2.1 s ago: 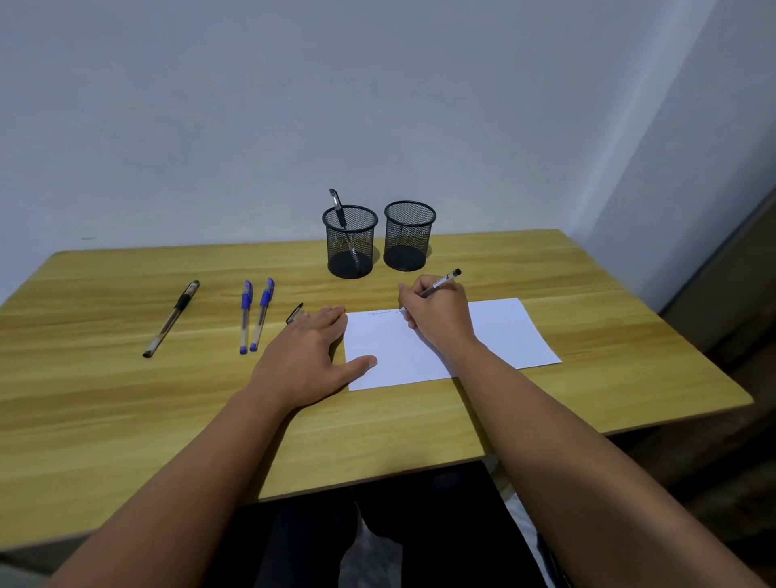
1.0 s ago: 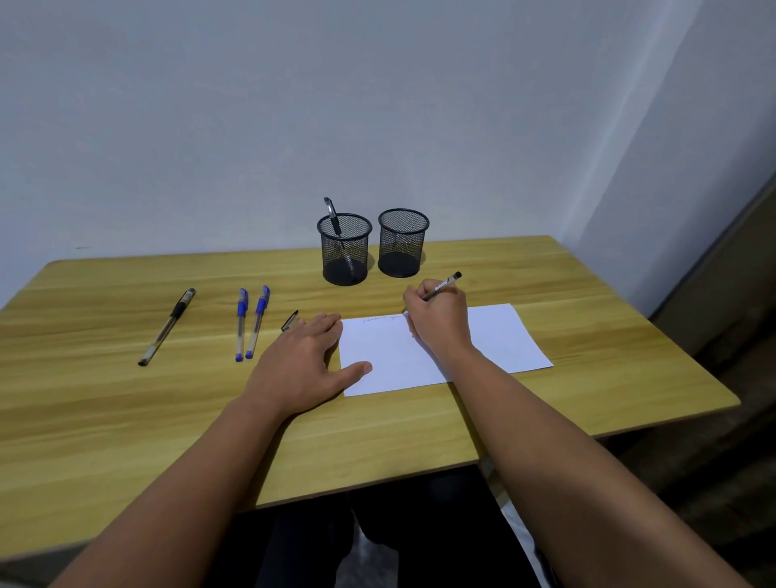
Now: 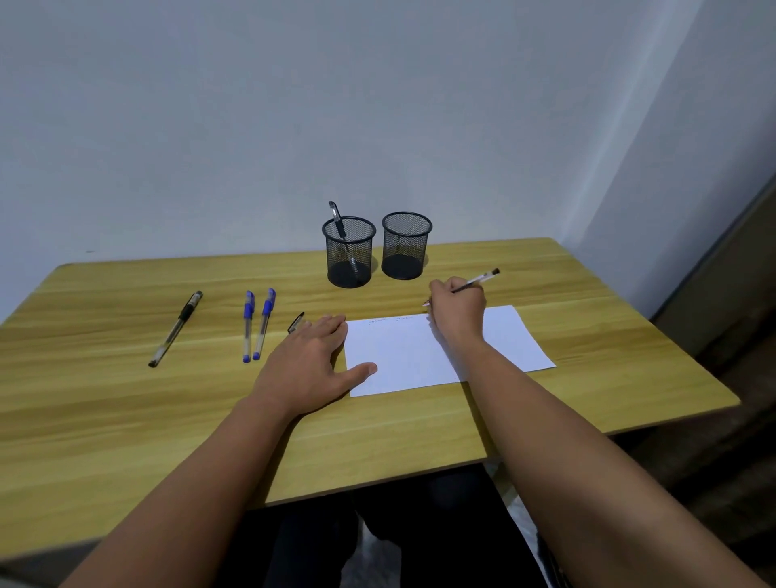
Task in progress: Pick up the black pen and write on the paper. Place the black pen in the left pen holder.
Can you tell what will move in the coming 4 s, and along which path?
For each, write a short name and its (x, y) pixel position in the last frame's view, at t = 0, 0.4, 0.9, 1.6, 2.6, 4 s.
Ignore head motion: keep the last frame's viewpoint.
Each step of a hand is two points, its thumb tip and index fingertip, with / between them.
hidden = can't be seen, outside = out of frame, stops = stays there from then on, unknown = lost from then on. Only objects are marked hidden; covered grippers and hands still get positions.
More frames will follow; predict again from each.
black gel pen: (462, 287) (475, 262) (396, 272) (371, 282) (381, 192) (347, 241)
black pen cap: (296, 321) (299, 322) (302, 322) (328, 279) (376, 147) (332, 210)
left hand: (372, 362)/(347, 315) (361, 342)/(350, 312) (303, 326)/(297, 322) (317, 284)/(322, 279) (326, 222)/(304, 181) (166, 282)/(178, 263)
right hand: (437, 293)/(443, 303) (439, 239)/(446, 266) (396, 264)/(390, 270) (382, 290)/(382, 285) (375, 203)/(384, 203) (231, 279)/(235, 282)

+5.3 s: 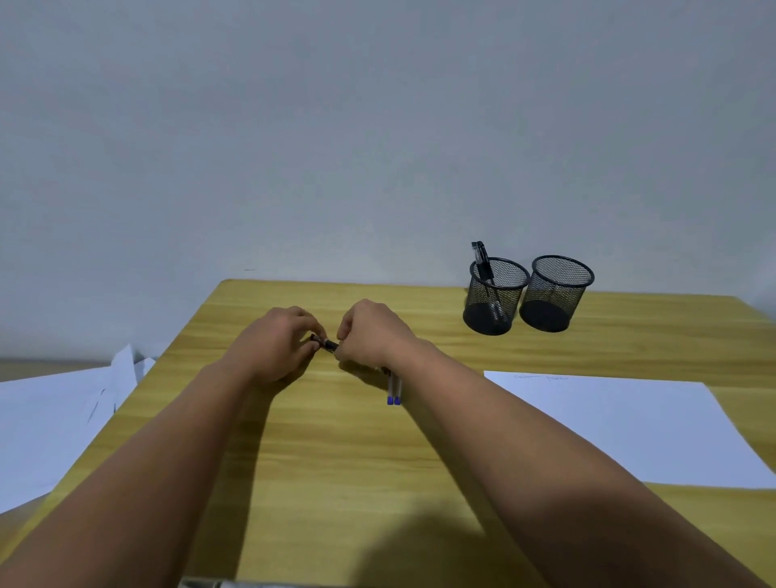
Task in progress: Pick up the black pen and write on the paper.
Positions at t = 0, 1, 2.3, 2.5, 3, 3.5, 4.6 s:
black gel pen: (342, 352) (571, 270) (652, 355) (645, 364) (631, 366) stops
black pen cap: (318, 339) (529, 297) (450, 366) stops
left hand: (318, 345)/(325, 341) (522, 287)/(520, 336) (525, 425)/(502, 367) stops
right hand: (340, 354)/(343, 343) (540, 250)/(531, 273) (591, 332)/(603, 367) (585, 344)/(602, 381) (586, 356)/(601, 384) (586, 360)/(609, 387) (593, 359)/(618, 385)

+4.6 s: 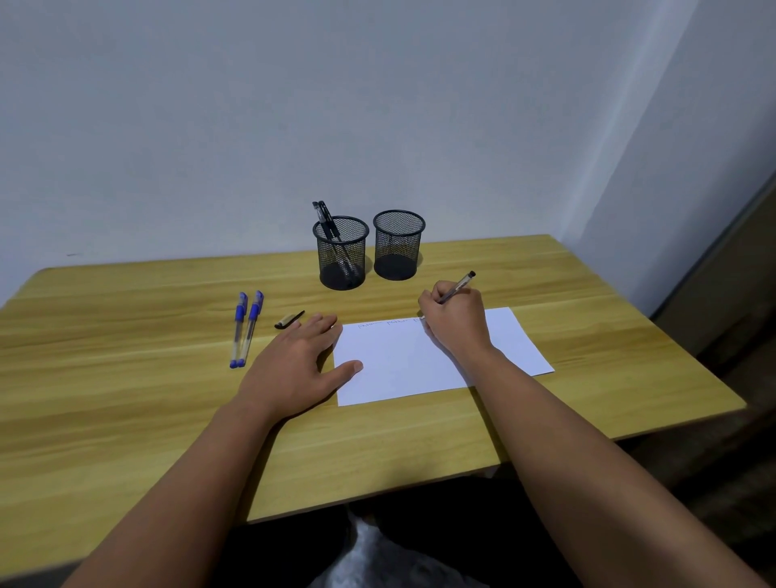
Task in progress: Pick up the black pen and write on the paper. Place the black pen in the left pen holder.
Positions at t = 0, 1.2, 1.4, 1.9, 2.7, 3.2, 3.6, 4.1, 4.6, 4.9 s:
black gel pen: (449, 295) (453, 294) (452, 293) (499, 276) (381, 292) (365, 315) (370, 304) (375, 290) (378, 186) (353, 182)
black pen cap: (290, 320) (290, 320) (290, 320) (290, 320) (299, 328) (311, 317) (319, 305) (337, 259) (367, 134) (352, 140)
left hand: (357, 362)/(342, 318) (358, 360)/(343, 316) (357, 360)/(342, 317) (357, 357)/(341, 307) (288, 316)/(289, 316) (295, 319)/(300, 321) (306, 307)/(313, 305) (325, 254)/(335, 250) (328, 219)/(307, 181) (353, 252)/(300, 206)
right hand: (427, 297)/(445, 315) (437, 298)/(451, 313) (437, 299)/(451, 311) (461, 257)/(472, 283) (373, 289)/(373, 294) (373, 313)/(371, 315) (378, 304)/(377, 307) (377, 295)/(373, 291) (367, 196)/(377, 198) (349, 191)/(355, 186)

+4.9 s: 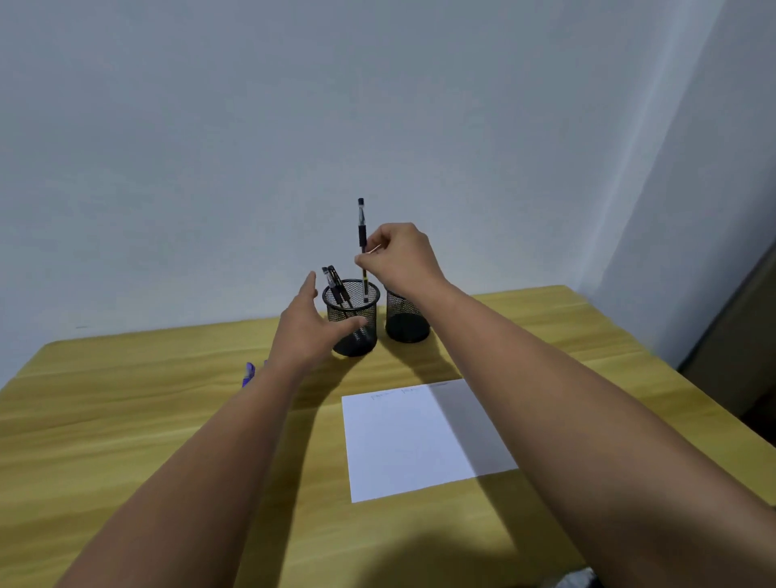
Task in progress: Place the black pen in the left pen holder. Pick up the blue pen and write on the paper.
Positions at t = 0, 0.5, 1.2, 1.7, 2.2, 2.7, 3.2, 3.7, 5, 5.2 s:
black gel pen: (363, 250) (351, 306) stops
blue gel pen: (257, 405) (257, 405) (257, 405) (284, 392) (343, 308) (434, 281) (490, 309) (495, 354) stops
black pen cap: (361, 210) (340, 274) hidden hidden hidden hidden hidden hidden hidden hidden
blue pen cap: (265, 371) (265, 371) (265, 371) (262, 361) (305, 330) (303, 362) (302, 388) (291, 390) stops
left hand: (364, 319)/(309, 273) (345, 317)/(311, 286) (247, 378)/(250, 364) (243, 377)/(242, 348) (307, 337)/(308, 338) (347, 326)/(343, 368) (300, 391)/(287, 389) (375, 418)/(358, 375) (376, 434)/(363, 389) (377, 434)/(364, 389)
right hand: (359, 259)/(365, 254) (356, 280)/(355, 275) (267, 391)/(279, 394) (265, 379)/(290, 377) (339, 301)/(338, 311) (424, 277)/(414, 284) (464, 298)/(465, 317) (453, 345)/(472, 373) (463, 362)/(478, 385) (466, 362)/(480, 384)

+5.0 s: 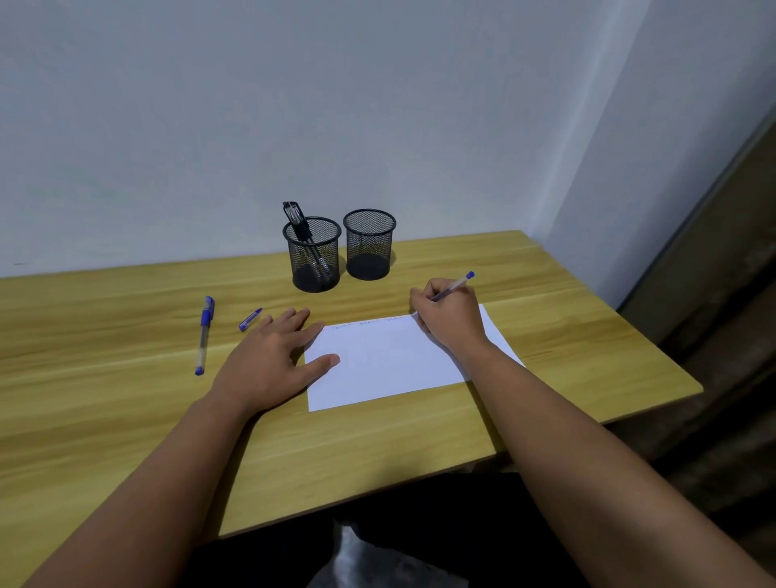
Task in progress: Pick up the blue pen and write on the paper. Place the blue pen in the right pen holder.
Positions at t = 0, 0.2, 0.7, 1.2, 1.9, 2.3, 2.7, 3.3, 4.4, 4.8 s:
blue gel pen: (444, 293) (446, 292) (448, 291) (448, 290) (453, 287) (453, 287) (482, 283) (449, 273) (349, 289) (352, 298)
blue pen cap: (250, 319) (250, 319) (250, 319) (250, 319) (250, 319) (250, 319) (250, 319) hidden (291, 292) (309, 271)
left hand: (332, 357)/(322, 320) (333, 357)/(323, 320) (333, 357)/(322, 320) (331, 357)/(321, 320) (332, 357)/(322, 321) (333, 357)/(323, 321) (334, 356)/(324, 319) (279, 327)/(271, 307) (275, 294)/(277, 291) (296, 269)/(302, 263)
right hand: (418, 295)/(431, 316) (421, 296)/(433, 315) (428, 298)/(437, 313) (426, 296)/(443, 310) (433, 299)/(446, 308) (437, 295)/(448, 308) (458, 291)/(465, 299) (414, 262)/(422, 283) (350, 291)/(349, 291) (354, 303)/(350, 307)

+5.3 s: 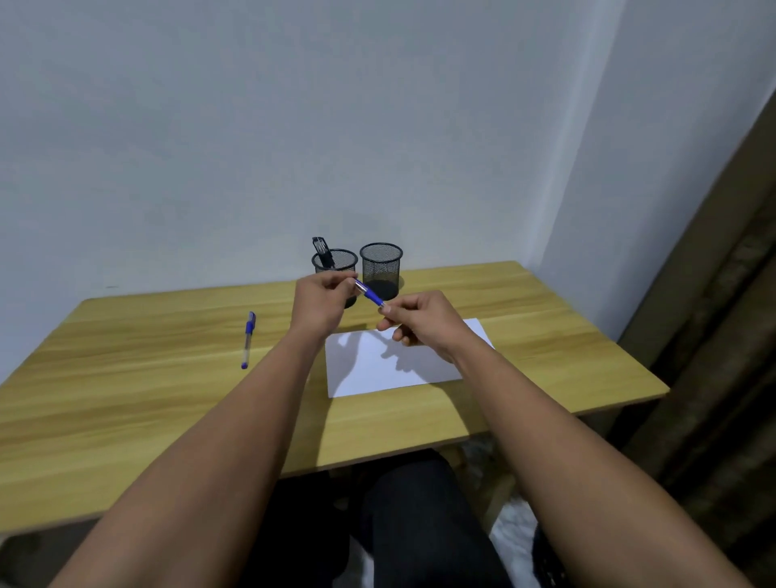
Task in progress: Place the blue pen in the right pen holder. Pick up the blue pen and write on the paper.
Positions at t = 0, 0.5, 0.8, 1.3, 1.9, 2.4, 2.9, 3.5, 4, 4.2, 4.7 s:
blue gel pen: (386, 307) (404, 216) (396, 219) (390, 253) (378, 258) stops
blue gel pen: (249, 339) (249, 339) (249, 339) (249, 339) (249, 339) (249, 339) (262, 337) (338, 228) (343, 255) (337, 259) (412, 269)
blue pen cap: (360, 286) (387, 186) (392, 185) (394, 218) (387, 227) (382, 235) stops
blue pen cap: (251, 318) (251, 318) (251, 318) (251, 318) (251, 318) (251, 318) (235, 324) (302, 244) (322, 270) (315, 275) (257, 335)
left hand: (348, 283)/(353, 279) (382, 262)/(372, 233) (397, 266)/(365, 254) (396, 266)/(364, 262) (356, 243)/(337, 228) (241, 320)/(257, 301) (236, 324)/(241, 323) (300, 239)/(300, 257) (320, 260)/(317, 298) (316, 269)/(314, 296) (253, 339)/(247, 340)
right hand: (385, 311)/(382, 314) (402, 228)/(406, 223) (389, 221)/(392, 220) (387, 246)/(391, 249) (368, 228)/(368, 230) (265, 325)/(272, 328) (261, 335)/(268, 337) (324, 224)/(308, 241) (339, 250)/(331, 265) (339, 260)/(330, 266) (396, 265)/(391, 275)

